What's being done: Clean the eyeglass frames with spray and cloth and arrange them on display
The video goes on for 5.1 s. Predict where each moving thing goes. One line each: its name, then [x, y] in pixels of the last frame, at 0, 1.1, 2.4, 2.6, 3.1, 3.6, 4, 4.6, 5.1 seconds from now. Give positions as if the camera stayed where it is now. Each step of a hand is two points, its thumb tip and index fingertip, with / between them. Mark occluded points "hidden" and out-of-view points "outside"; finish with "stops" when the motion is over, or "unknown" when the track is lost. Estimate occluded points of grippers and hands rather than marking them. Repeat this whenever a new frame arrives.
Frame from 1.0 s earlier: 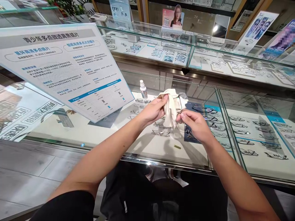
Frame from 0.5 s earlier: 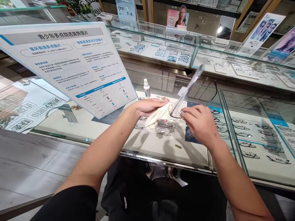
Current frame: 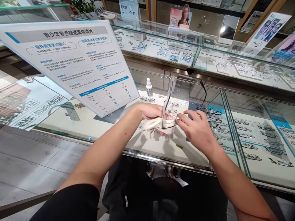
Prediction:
cream cleaning cloth: [156, 123] [180, 116] [182, 113] [175, 113] [177, 112] [178, 105] [171, 102] [173, 107] [178, 115]
black thin-rimmed eyeglasses with tag: [178, 119] [186, 109] [189, 108] [194, 105] [187, 111] [188, 110] [189, 109] [187, 111] [184, 114]
left hand: [172, 125]/[167, 126] [188, 121]/[186, 119] [189, 112]/[184, 116] [181, 102]/[178, 112] [178, 99]/[177, 109] [172, 92]/[175, 96] [167, 98]/[175, 92] [172, 103]/[174, 100] [179, 110]/[178, 106]
right hand: [183, 121]/[178, 124] [187, 109]/[186, 112] [188, 107]/[189, 113] [194, 105]/[194, 108] [186, 112]/[187, 115] [188, 109]/[189, 113] [188, 109]/[189, 114] [187, 110]/[188, 115] [184, 114]/[187, 118]

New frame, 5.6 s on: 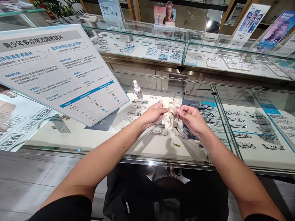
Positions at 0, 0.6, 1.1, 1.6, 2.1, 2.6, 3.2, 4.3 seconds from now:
cream cleaning cloth: [171, 115] [167, 110] [164, 108] [166, 111] [166, 106] [165, 103] [163, 114] [166, 120]
black thin-rimmed eyeglasses with tag: [176, 110] [176, 111] [180, 108] [173, 113] [177, 110] [198, 100] [183, 107] [177, 106]
left hand: [173, 112]/[173, 108] [173, 111]/[170, 104] [170, 105]/[165, 99] [168, 104]/[165, 102] [160, 106]/[165, 93] [159, 105]/[164, 90] [164, 109]/[170, 100] [171, 116]/[168, 116]
right hand: [177, 111]/[178, 114] [177, 111]/[179, 115] [181, 107]/[184, 111] [171, 114]/[174, 118] [177, 111]/[181, 115] [199, 99]/[197, 101] [188, 108]/[181, 107] [185, 111]/[181, 104]

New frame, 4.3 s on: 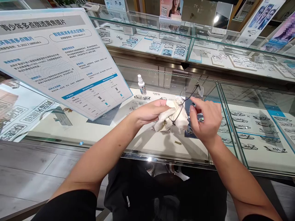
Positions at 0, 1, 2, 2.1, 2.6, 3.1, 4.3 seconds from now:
cream cleaning cloth: [171, 117] [180, 112] [179, 114] [179, 114] [177, 114] [179, 114] [156, 123]
black thin-rimmed eyeglasses with tag: [184, 103] [186, 103] [184, 103] [184, 103] [183, 103] [185, 103] [168, 118]
left hand: [177, 113]/[174, 113] [181, 109]/[185, 109] [185, 105]/[182, 112] [184, 105]/[180, 113] [189, 110]/[183, 111] [188, 116]/[185, 110] [169, 105]/[165, 114]
right hand: [192, 108]/[188, 101] [187, 103]/[184, 103] [184, 105]/[182, 109] [186, 104]/[183, 107] [184, 103]/[184, 109] [187, 101]/[186, 106] [174, 122]/[168, 122]

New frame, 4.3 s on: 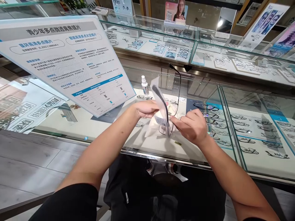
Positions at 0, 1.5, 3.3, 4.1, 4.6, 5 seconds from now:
cream cleaning cloth: [157, 122] [167, 105] [169, 105] [166, 92] [166, 95] [166, 95]
black thin-rimmed eyeglasses with tag: [169, 118] [173, 110] [178, 110] [201, 95] [199, 96] [183, 104]
left hand: [170, 105]/[166, 114] [179, 104]/[169, 104] [172, 94]/[166, 103] [162, 94]/[162, 90] [176, 96]/[174, 104] [177, 97]/[173, 102]
right hand: [174, 121]/[169, 122] [175, 111]/[175, 113] [179, 108]/[179, 112] [203, 95]/[201, 96] [202, 95]/[200, 96] [185, 104]/[184, 106]

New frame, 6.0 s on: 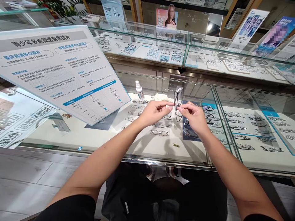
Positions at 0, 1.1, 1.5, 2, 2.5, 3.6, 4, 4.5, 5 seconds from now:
cream cleaning cloth: [160, 98] [166, 102] [166, 102] [166, 100] [164, 102] stops
black thin-rimmed eyeglasses with tag: [177, 106] [199, 97] [198, 101] [200, 103] stops
display case drawer with metal edge: [165, 165] [165, 165] [165, 165] [165, 165] [165, 165] [172, 199] [168, 193] stops
left hand: [173, 107]/[174, 107] [164, 101]/[164, 103] [164, 101]/[165, 104] [163, 100]/[163, 102] [168, 173]/[167, 173] [136, 169]/[133, 144] [142, 151]/[135, 136] [140, 149]/[134, 138] [141, 150]/[135, 139]
right hand: [178, 108]/[178, 111] [204, 97]/[204, 98] [203, 100]/[201, 100] [223, 130]/[215, 127] [231, 140]/[229, 138] [173, 188]/[170, 185] [159, 167]/[159, 172] [157, 137]/[156, 135] [161, 133]/[162, 132]

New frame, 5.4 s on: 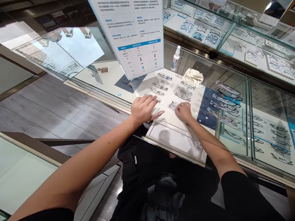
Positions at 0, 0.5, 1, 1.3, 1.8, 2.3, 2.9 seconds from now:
thin metal eyeglass frames: [175, 107] [164, 122] [162, 136] [159, 136] [184, 101] [187, 97] [187, 97]
right hand: [177, 109]/[177, 111] [169, 125]/[169, 127] [167, 140]/[168, 142] [164, 142]/[166, 144] [189, 107]/[190, 110] [191, 104]/[191, 106] [191, 104]/[192, 103]

